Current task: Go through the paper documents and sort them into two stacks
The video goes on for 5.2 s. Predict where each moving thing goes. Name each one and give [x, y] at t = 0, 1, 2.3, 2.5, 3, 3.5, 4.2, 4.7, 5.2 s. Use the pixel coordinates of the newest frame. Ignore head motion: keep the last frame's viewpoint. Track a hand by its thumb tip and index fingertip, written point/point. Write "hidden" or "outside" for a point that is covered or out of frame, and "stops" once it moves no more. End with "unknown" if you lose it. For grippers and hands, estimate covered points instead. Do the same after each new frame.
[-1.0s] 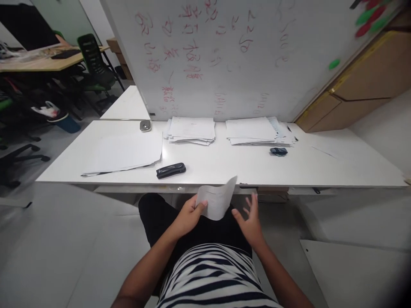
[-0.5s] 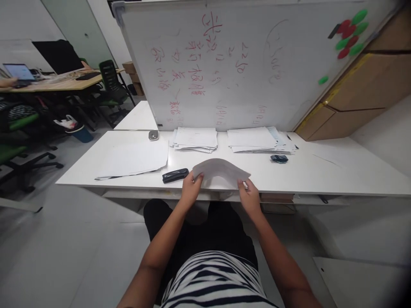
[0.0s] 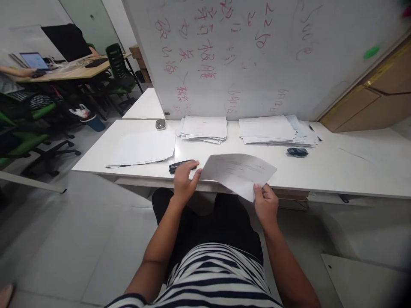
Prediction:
white printed document: [238, 174] [222, 188] stops
left hand: [200, 170]/[199, 163] [192, 168]/[190, 164] [192, 168]/[190, 164] [192, 168]/[190, 164] [192, 169]/[190, 164] [193, 170]/[191, 165] [193, 169]/[191, 165] [194, 165]/[193, 166] [189, 163]/[193, 165]
right hand: [254, 186]/[251, 189] [244, 190]/[241, 186] [242, 188]/[238, 184] [243, 188]/[240, 184] [243, 188]/[239, 185] stops

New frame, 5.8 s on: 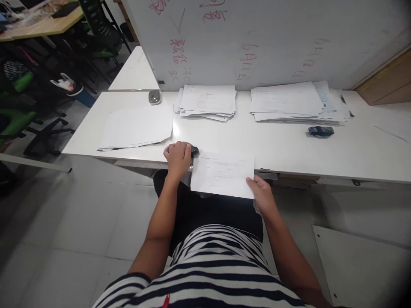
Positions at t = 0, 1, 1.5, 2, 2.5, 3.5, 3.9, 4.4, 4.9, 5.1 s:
white printed document: [223, 175] [253, 163] [227, 125] [208, 98] stops
white printed document: [286, 98] [286, 98] [286, 98] [286, 98] [290, 97] [291, 98] [290, 98] [289, 99] [242, 143] [228, 158]
right hand: [247, 178]/[243, 175] [282, 169]/[281, 168] unknown

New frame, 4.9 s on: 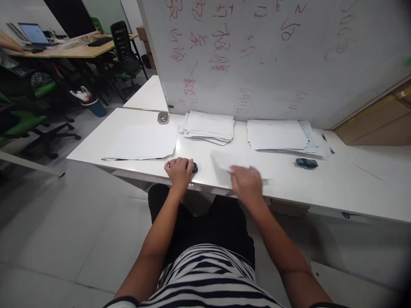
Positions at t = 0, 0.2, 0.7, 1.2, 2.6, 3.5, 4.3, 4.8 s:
white printed document: [236, 167] [223, 179] [226, 182] [240, 191] [226, 191] [215, 189] [216, 188] [218, 186]
left hand: [190, 161]/[190, 164] [191, 162]/[190, 161] [202, 186]/[206, 190] [212, 198]/[211, 199] [192, 168]/[186, 161] stops
right hand: [235, 172]/[231, 166] [216, 196]/[215, 185] [236, 206]/[237, 195] [259, 204]/[257, 199] [246, 200]/[242, 196] [237, 194]/[232, 191] stops

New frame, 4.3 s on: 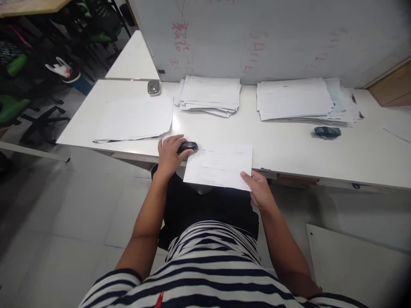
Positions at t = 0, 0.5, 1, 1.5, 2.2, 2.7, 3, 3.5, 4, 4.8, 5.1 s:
white printed document: [219, 166] [221, 164] [234, 165] [233, 112] [215, 90] stops
white printed document: [294, 98] [294, 98] [294, 98] [294, 98] [294, 98] [303, 93] [302, 93] [263, 149] [242, 174] [250, 178] [250, 151]
left hand: [190, 149]/[187, 142] [187, 146]/[184, 140] [189, 148]/[185, 141] [190, 148]/[186, 141] [189, 147]/[185, 141] [189, 146]/[185, 140] [190, 146]/[185, 140] [203, 160]/[200, 152] [221, 176]/[225, 172] [215, 172]/[223, 168] [219, 151]/[216, 144]
right hand: [242, 172]/[237, 167] [244, 170]/[239, 167] [256, 172]/[252, 168] [255, 116]/[252, 117] [261, 110]/[274, 100] [267, 107]/[273, 100] [270, 106]/[269, 99] [254, 163]/[249, 152] [240, 185]/[237, 175] [271, 177]/[300, 157] [260, 156]/[268, 145]

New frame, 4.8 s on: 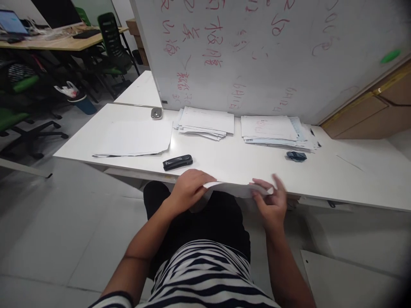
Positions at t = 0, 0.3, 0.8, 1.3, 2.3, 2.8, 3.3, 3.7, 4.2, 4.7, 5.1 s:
white printed document: [236, 187] [235, 166] [231, 169] [219, 192] [215, 193] [215, 193] [215, 194] [215, 193] [230, 187] [236, 179] [215, 121]
left hand: [209, 184]/[215, 181] [212, 168]/[209, 162] [198, 173]/[197, 163] [182, 160]/[180, 159] [182, 162]/[182, 164] stops
right hand: [255, 190]/[275, 174] [245, 172]/[251, 164] [239, 181]/[240, 179] [234, 195]/[233, 195] [230, 195]/[229, 193] [230, 195]/[229, 194] [229, 195]/[228, 194] [229, 196]/[228, 195] [249, 193]/[246, 193] [252, 187]/[251, 183] [227, 127]/[228, 127]

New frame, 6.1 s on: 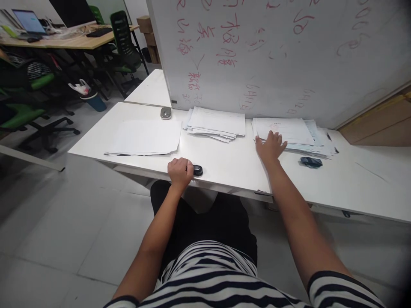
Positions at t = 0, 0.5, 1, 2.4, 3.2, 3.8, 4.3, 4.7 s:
document with red stamps: [283, 130] [284, 130] [284, 131] [263, 174] [255, 183] [237, 190] [226, 192] [226, 194]
left hand: [188, 163]/[189, 168] [188, 163]/[189, 168] [188, 163]/[189, 167] [232, 170]/[233, 167] [224, 175]/[218, 168] [196, 163]/[195, 159] [194, 157]/[188, 166] [193, 155]/[187, 166]
right hand: [259, 138]/[270, 132] [265, 139]/[266, 134] [265, 139]/[267, 133] [272, 181]/[270, 178] [268, 191]/[263, 192] [255, 195]/[252, 197] [244, 199]/[240, 200] [241, 204]/[238, 201]

